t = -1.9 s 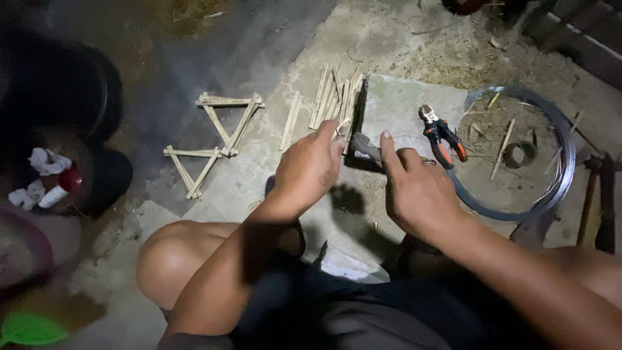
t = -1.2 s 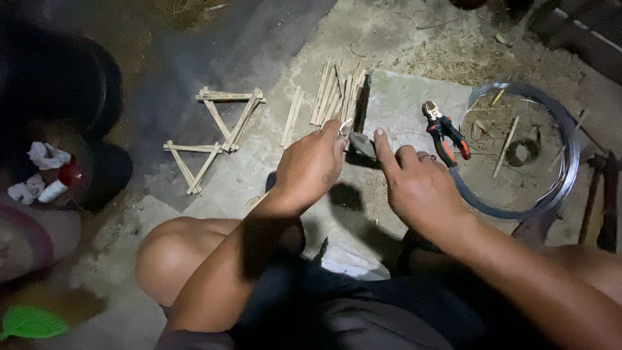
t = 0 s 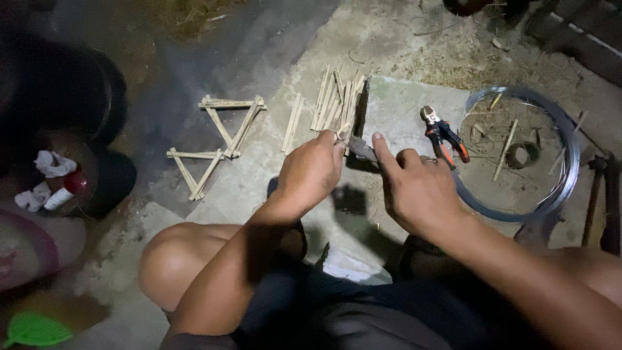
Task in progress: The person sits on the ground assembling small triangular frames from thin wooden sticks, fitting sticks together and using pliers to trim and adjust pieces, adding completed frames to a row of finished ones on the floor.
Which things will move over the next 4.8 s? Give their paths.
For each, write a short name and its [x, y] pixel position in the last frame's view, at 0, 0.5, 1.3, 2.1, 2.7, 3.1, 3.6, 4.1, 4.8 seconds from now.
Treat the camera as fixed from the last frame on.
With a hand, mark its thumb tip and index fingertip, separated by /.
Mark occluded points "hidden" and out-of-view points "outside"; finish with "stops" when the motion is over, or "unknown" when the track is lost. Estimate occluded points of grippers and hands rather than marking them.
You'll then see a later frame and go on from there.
triangular wooden stick frame: [339, 138] [340, 137] [342, 137] [346, 142] [335, 196] [339, 201] [348, 210] [343, 206] [350, 209]
gray metal pliers: [365, 152] [362, 151] [370, 153] [374, 169] [411, 132] [409, 152] stops
orange and black wire cutters: [441, 134] [441, 134] [441, 134] [441, 134] [441, 134] [440, 127] [441, 121] [450, 110] [465, 110]
left hand: [340, 146]/[330, 147] [340, 146]/[328, 146] [341, 150]/[337, 132] [344, 154]/[342, 144] [346, 149]/[346, 148] [343, 161]/[344, 161] [349, 158]/[354, 159] [351, 157]/[354, 162] [359, 165]/[355, 147]
right hand: [392, 180]/[379, 137] [384, 179]/[370, 140] [393, 187]/[386, 139] [384, 188]/[372, 180] [403, 145]/[410, 125] [411, 145]/[424, 130] [425, 122]/[430, 134] [428, 116]/[420, 111] [444, 134]/[434, 101]

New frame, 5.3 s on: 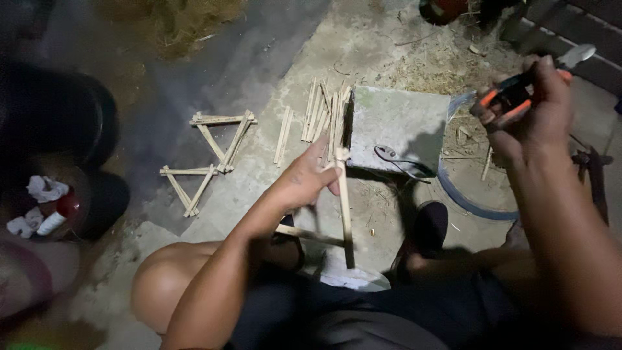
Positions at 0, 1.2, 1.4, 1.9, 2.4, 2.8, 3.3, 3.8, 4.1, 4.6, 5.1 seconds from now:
triangular wooden stick frame: [330, 214] [329, 200] [326, 189] [331, 208] [329, 214] [329, 215] [313, 215] [314, 232] [311, 227] [304, 219] [295, 224]
orange and black wire cutters: [525, 87] [442, 133] [418, 143] [382, 150] [371, 157] [371, 161] [362, 166] [374, 156] [380, 146] [372, 187] [354, 175]
left hand: [338, 173]/[330, 139] [338, 156]/[342, 160] [338, 147]/[341, 154] [343, 151]/[351, 150] [343, 159]/[350, 156] [341, 158]/[349, 158] [334, 161]/[334, 166] [346, 188]/[345, 189] [339, 185]/[340, 182] [330, 172]/[322, 177] [321, 182]/[320, 178]
right hand: [527, 73]/[518, 72] [449, 124]/[427, 108] [414, 164]/[402, 132] [401, 176]/[397, 117] [392, 184]/[384, 135] [390, 181]/[384, 152] [379, 185]/[379, 168] [358, 176]/[361, 170] [371, 174]/[374, 154] [377, 197]/[376, 154] [375, 198]/[375, 154]

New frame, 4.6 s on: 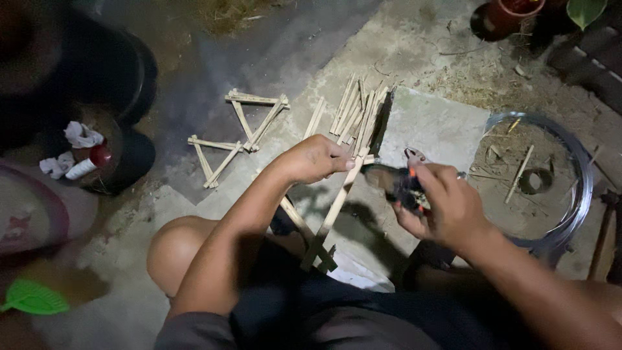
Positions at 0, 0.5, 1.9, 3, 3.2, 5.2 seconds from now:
triangular wooden stick frame: [321, 209] [311, 212] [324, 175] [330, 157] [336, 150] [322, 140]
orange and black wire cutters: [401, 185] [383, 171] [460, 118] [457, 149] stops
left hand: [355, 166]/[345, 171] [345, 175]/[343, 171] [330, 134]/[326, 139] [298, 111]/[308, 125] [306, 112]/[296, 107] [371, 133]/[379, 140]
right hand: [398, 199]/[406, 156] [396, 200]/[404, 157] [435, 134]/[454, 114] [400, 171]/[393, 145] [410, 151]/[400, 133] [567, 237]/[565, 225]

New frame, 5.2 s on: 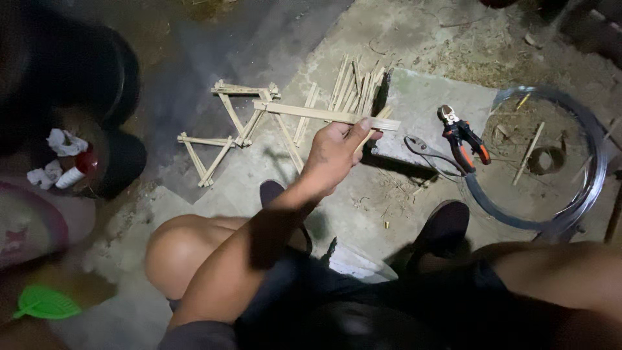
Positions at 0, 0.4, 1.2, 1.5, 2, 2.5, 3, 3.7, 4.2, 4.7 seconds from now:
triangular wooden stick frame: [316, 131] [313, 130] [313, 135] [308, 135] [272, 135] [258, 134] [267, 137] [298, 140] [318, 133] [350, 175]
left hand: [367, 121]/[377, 127] [367, 123]/[374, 135] [366, 133]/[373, 143] [373, 133]/[378, 144] [330, 138]/[329, 159] [295, 132]/[296, 155] [311, 144]/[309, 163] [342, 160]/[340, 176] [377, 134]/[381, 145] [413, 204]/[412, 196]
right hand: [582, 230]/[580, 217] [552, 159]/[551, 151] [391, 133]/[386, 122] [388, 130]/[380, 129] outside [506, 256]/[500, 254] outside outside [424, 170]/[418, 160] [453, 101]/[434, 94]

